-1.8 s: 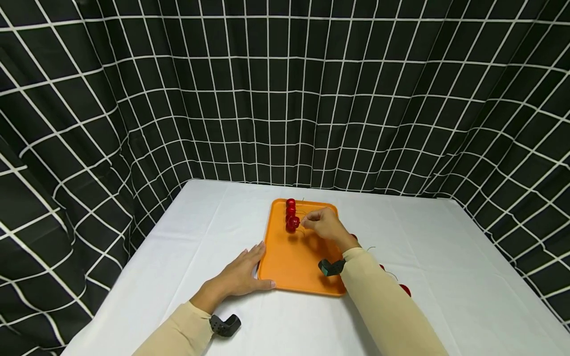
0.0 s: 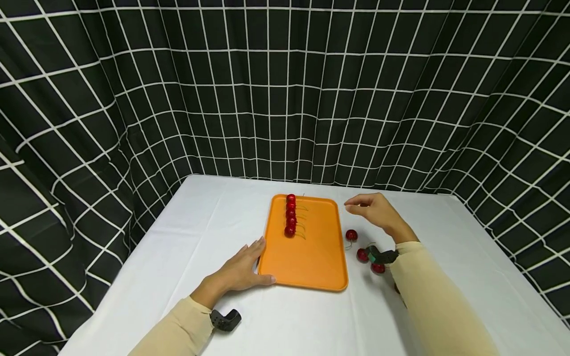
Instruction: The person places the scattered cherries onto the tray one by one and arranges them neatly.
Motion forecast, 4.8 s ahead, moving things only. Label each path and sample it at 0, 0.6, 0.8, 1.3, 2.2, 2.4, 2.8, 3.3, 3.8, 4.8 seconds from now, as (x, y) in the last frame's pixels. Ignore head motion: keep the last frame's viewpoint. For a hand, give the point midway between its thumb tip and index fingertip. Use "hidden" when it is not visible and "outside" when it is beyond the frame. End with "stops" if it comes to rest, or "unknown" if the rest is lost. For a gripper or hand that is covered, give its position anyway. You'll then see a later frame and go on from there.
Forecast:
red cherry with stem: (362, 255) (362, 255) (362, 255) (363, 255) (342, 210) (329, 207) (306, 210) (289, 230) (288, 240) (289, 240)
right hand: (351, 207) (369, 236) (370, 243) (373, 250) (357, 209) (343, 207) (321, 210) (307, 227) (302, 237) (326, 229)

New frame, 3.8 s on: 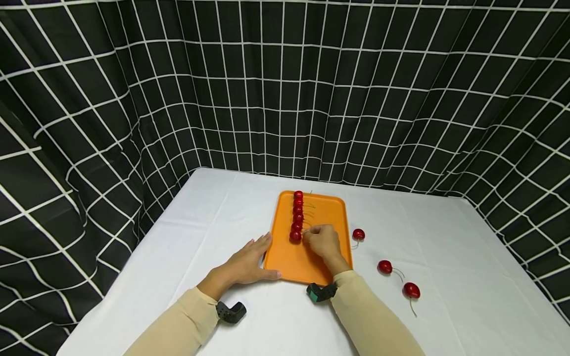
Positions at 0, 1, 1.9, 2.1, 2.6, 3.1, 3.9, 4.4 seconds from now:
red cherry with stem: (385, 267) (385, 267) (385, 267) (385, 267) (387, 266) (390, 259) (339, 220) (304, 228)
right hand: (310, 235) (334, 228) (408, 255) (404, 260) (401, 271) (406, 263) (356, 225) (319, 233)

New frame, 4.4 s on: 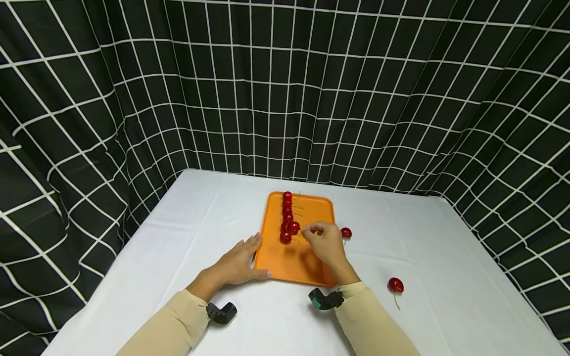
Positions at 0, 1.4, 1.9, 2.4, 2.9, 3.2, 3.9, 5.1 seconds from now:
red cherry with stem: (294, 227) (285, 246) stops
red cherry with stem: (346, 233) (346, 233) (346, 233) (346, 233) (346, 233) (346, 233) (345, 235) (288, 249)
right hand: (309, 232) (300, 246) (302, 244) (326, 232) (352, 236) (355, 243) (359, 241) (302, 254)

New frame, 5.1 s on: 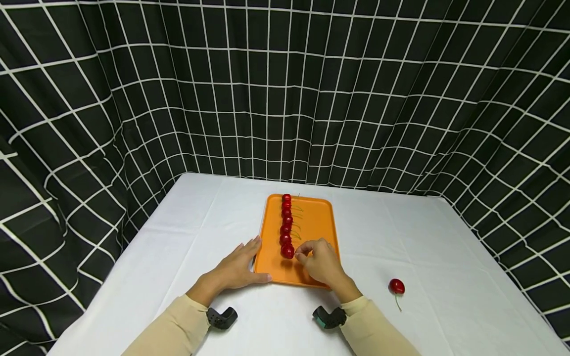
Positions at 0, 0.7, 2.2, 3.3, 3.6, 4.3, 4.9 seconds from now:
red cherry with stem: (396, 287) (396, 287) (396, 287) (396, 287) (398, 290) (371, 262) (300, 253)
right hand: (302, 257) (299, 263) (404, 300) (415, 293) (411, 295) (385, 270) (314, 261)

